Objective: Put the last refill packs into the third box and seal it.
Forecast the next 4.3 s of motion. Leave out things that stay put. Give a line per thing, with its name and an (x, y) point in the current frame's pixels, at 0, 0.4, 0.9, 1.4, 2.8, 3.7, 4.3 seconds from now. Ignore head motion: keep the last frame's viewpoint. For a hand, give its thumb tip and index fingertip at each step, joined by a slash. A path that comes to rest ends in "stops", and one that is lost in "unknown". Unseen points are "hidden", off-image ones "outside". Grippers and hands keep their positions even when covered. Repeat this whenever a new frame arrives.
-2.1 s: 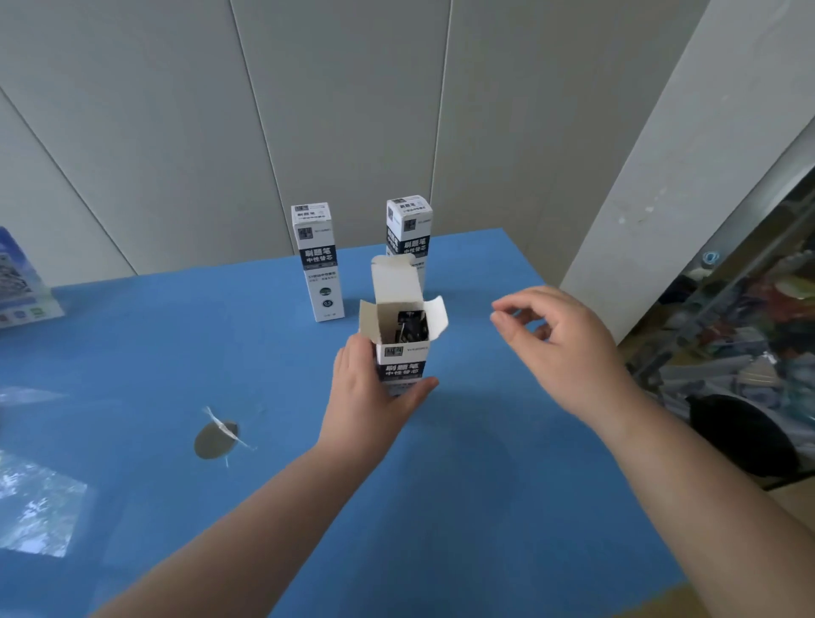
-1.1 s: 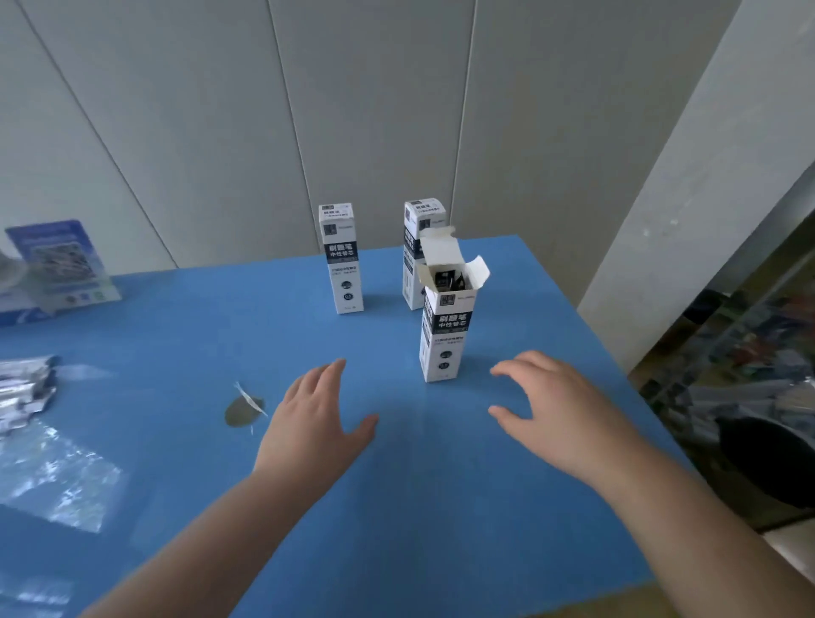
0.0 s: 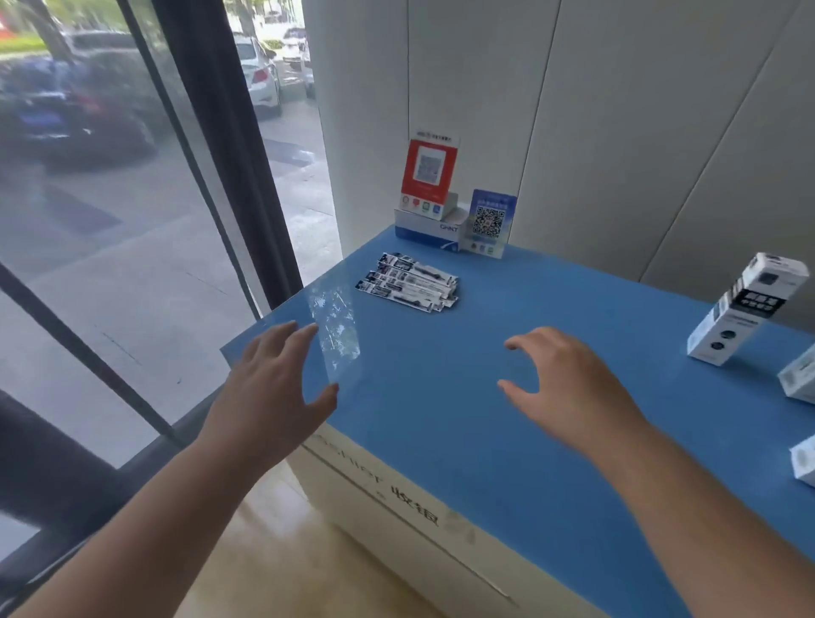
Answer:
stack of refill packs: (410, 283) (410, 283) (410, 283) (426, 291) (423, 292) (340, 253) (367, 251)
left hand: (334, 385)/(310, 324) (315, 322)/(304, 268) (356, 292)/(357, 246) (400, 288)/(425, 266) (405, 282)/(408, 278) (324, 247)/(315, 249) (347, 247)/(340, 248)
right hand: (500, 379)/(507, 341) (441, 334)/(453, 307) (447, 292)/(458, 275) (446, 282)/(461, 268) (460, 291)/(475, 281) (428, 268)/(429, 275) (415, 265)/(417, 258)

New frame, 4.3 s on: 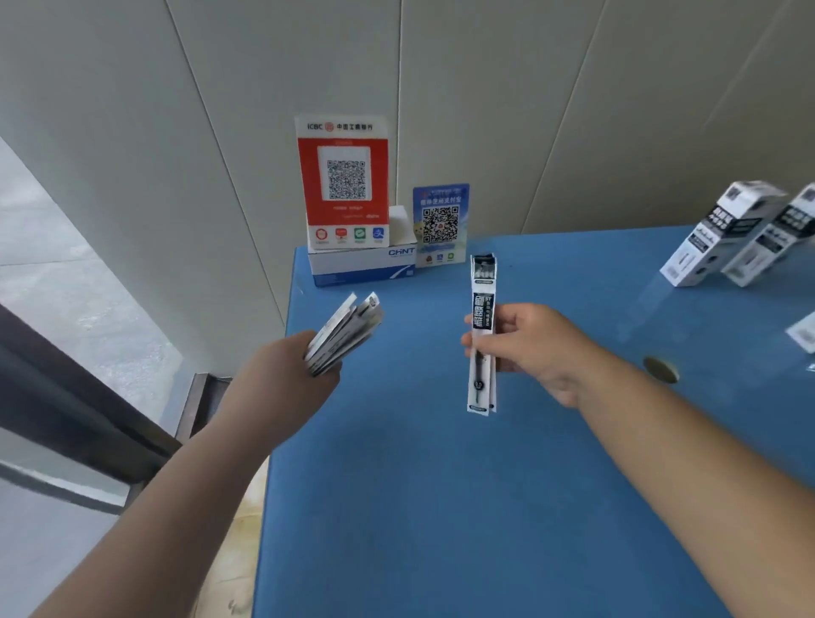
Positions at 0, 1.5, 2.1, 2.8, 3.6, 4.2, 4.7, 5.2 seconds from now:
open white and black refill box: (804, 334) (804, 334) (804, 334) outside (803, 292) (769, 302) stops
stack of refill packs: (334, 342) outside outside outside stops
pair of refill packs: (483, 334) outside outside outside outside hidden hidden hidden
left hand: (325, 363)/(318, 371) (797, 373)/(795, 375) outside outside outside outside outside outside
right hand: (472, 342)/(467, 330) outside outside outside outside outside/(810, 356) outside outside

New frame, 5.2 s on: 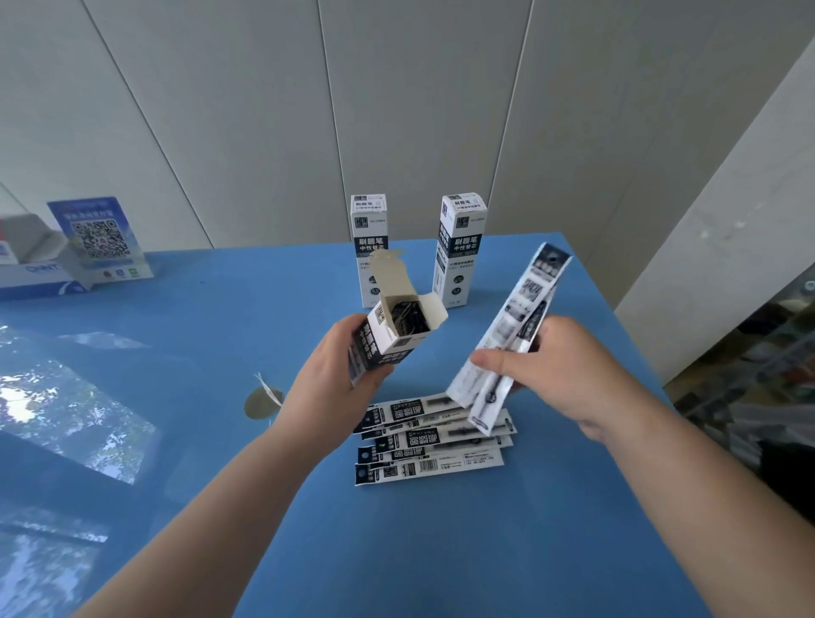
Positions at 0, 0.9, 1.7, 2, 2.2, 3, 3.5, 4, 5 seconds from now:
open white and black refill box: (388, 335) (391, 341) (378, 339) (376, 338) (373, 338) (380, 352) (379, 346) (380, 337) (374, 335)
pair of refill packs: (512, 336) (456, 301) hidden hidden hidden hidden hidden hidden hidden
pair of refill packs: hidden hidden (422, 408) (443, 393) (455, 392) (489, 269) (441, 288) hidden hidden
left hand: (384, 366)/(369, 322) (388, 372)/(380, 329) (378, 367)/(360, 328) (378, 366)/(359, 328) (377, 365)/(356, 327) (381, 379)/(372, 340) (380, 372)/(374, 337) (378, 366)/(367, 330) (373, 361)/(363, 328)
right hand: (472, 354)/(484, 356) (406, 304)/(433, 294) (434, 419)/(439, 402) (449, 398)/(470, 405) (464, 406)/(489, 409) (448, 293)/(446, 298) (386, 310)/(409, 296) (444, 329)/(448, 335) (471, 389)/(479, 388)

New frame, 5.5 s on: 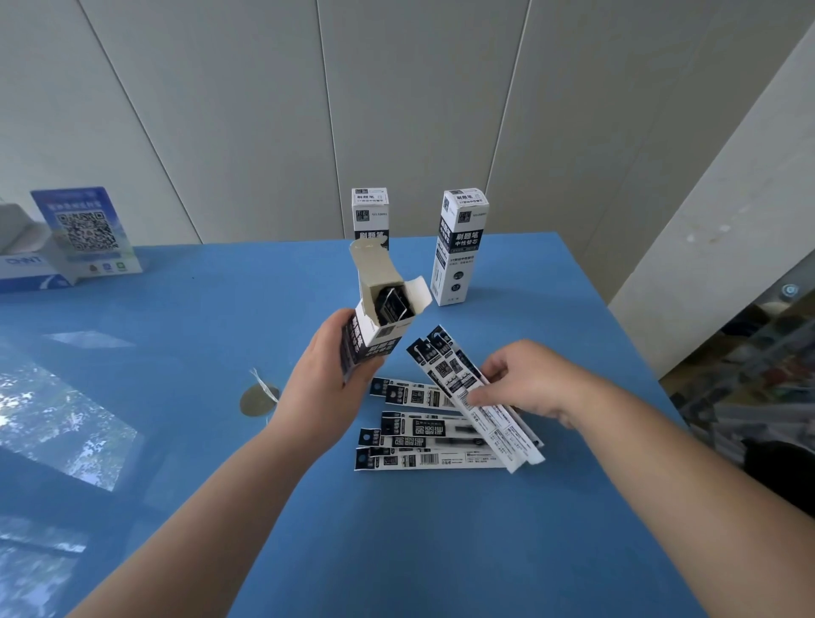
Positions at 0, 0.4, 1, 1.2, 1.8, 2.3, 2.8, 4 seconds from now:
open white and black refill box: (376, 329) (381, 328) (384, 334) (391, 337) (383, 334) stops
pair of refill packs: (474, 398) (500, 369) (507, 246) (494, 245) (417, 309) hidden hidden hidden
pair of refill packs: hidden hidden hidden hidden hidden hidden (467, 404) (503, 249)
left hand: (375, 356)/(365, 324) (378, 357)/(371, 322) (382, 363)/(376, 324) (384, 367)/(382, 329) (382, 364)/(377, 326) (384, 363)/(379, 331) (377, 358)/(369, 324) (383, 360)/(377, 328)
right hand: (464, 402)/(475, 396) (479, 372)/(480, 361) (479, 233)/(478, 248) (464, 234)/(465, 257) (427, 280)/(436, 270) (397, 316)/(396, 316) (452, 383)/(482, 376) (478, 253)/(477, 258)

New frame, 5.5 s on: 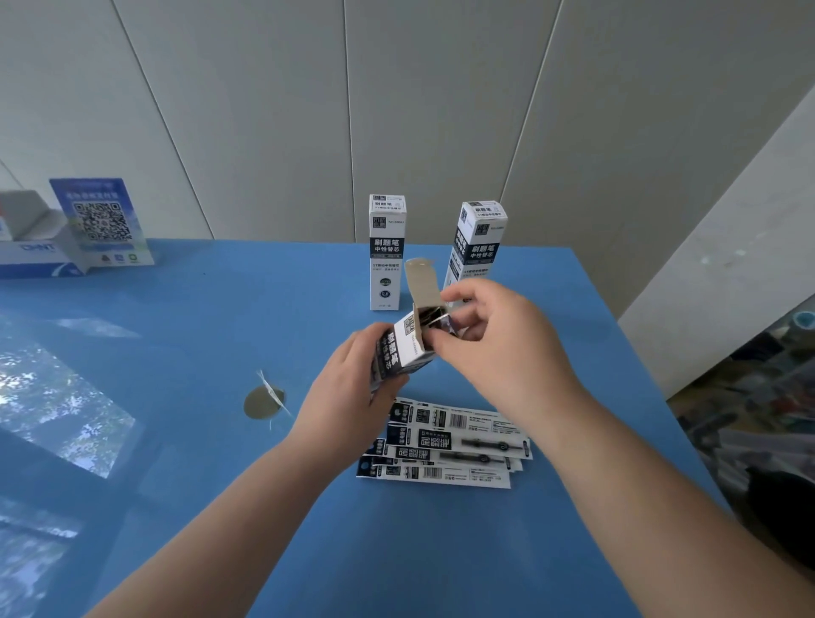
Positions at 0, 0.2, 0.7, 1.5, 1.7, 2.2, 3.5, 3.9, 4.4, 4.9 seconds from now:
open white and black refill box: (401, 348) (406, 348) (400, 342) (385, 343) (384, 343) (388, 344) (402, 359) (398, 352) (388, 347) (392, 344)
pair of refill packs: hidden hidden hidden hidden hidden (447, 426) (499, 263) (481, 286) (443, 284) (430, 312)
left hand: (397, 375)/(394, 334) (400, 377)/(396, 334) (390, 371)/(385, 333) (384, 371)/(372, 332) (382, 371)/(372, 331) (385, 372)/(377, 337) (400, 384)/(397, 343) (398, 380)/(395, 341) (391, 373)/(391, 336) (391, 373)/(386, 334)
right hand: (424, 334)/(437, 311) (428, 333)/(443, 334) (460, 380)/(466, 374) (449, 424)/(439, 415) (440, 425)/(443, 419) (449, 425)/(460, 425) (473, 248)/(480, 256) (442, 287)/(454, 305) (404, 320)/(422, 322) (423, 302)/(426, 294)

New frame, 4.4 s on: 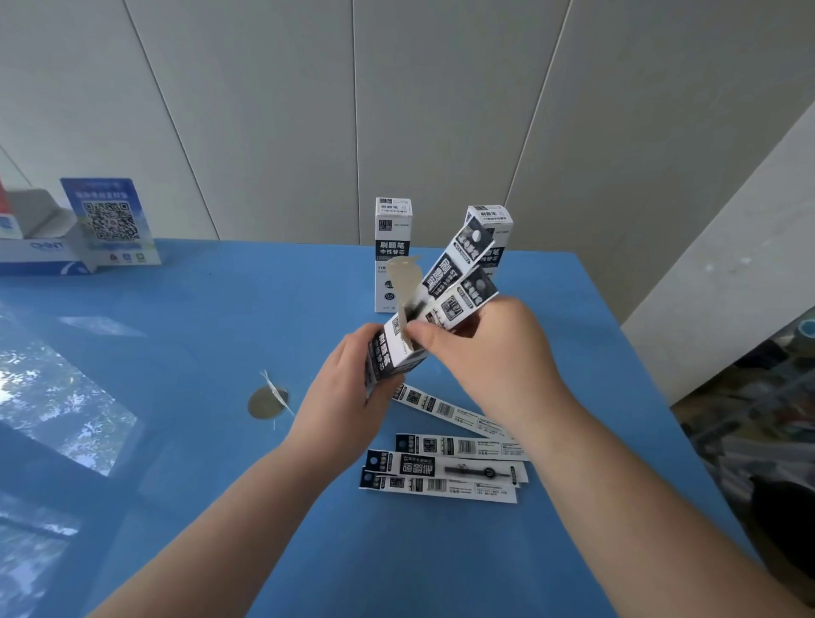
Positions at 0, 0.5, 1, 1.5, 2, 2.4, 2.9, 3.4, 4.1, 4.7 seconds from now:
pair of refill packs: (448, 287) (435, 315) hidden hidden hidden hidden hidden hidden hidden hidden
pair of refill packs: hidden hidden hidden hidden (446, 413) (458, 416) (493, 392) (506, 265) (483, 259) (454, 275)
left hand: (395, 375)/(396, 338) (395, 375)/(391, 336) (399, 381)/(393, 341) (396, 380)/(399, 348) (392, 372)/(383, 338) (390, 370)/(375, 330) (391, 365)/(379, 331) (390, 369)/(380, 334) (396, 370)/(390, 338) (398, 368)/(393, 333)
right hand: (409, 322)/(428, 325) (428, 304)/(432, 297) (416, 340)/(433, 340) (418, 336)/(422, 342) (460, 446)/(460, 412) (470, 420)/(479, 422) (493, 404)/(490, 394) (485, 268)/(480, 272) (449, 279)/(454, 302) (431, 291)/(442, 297)

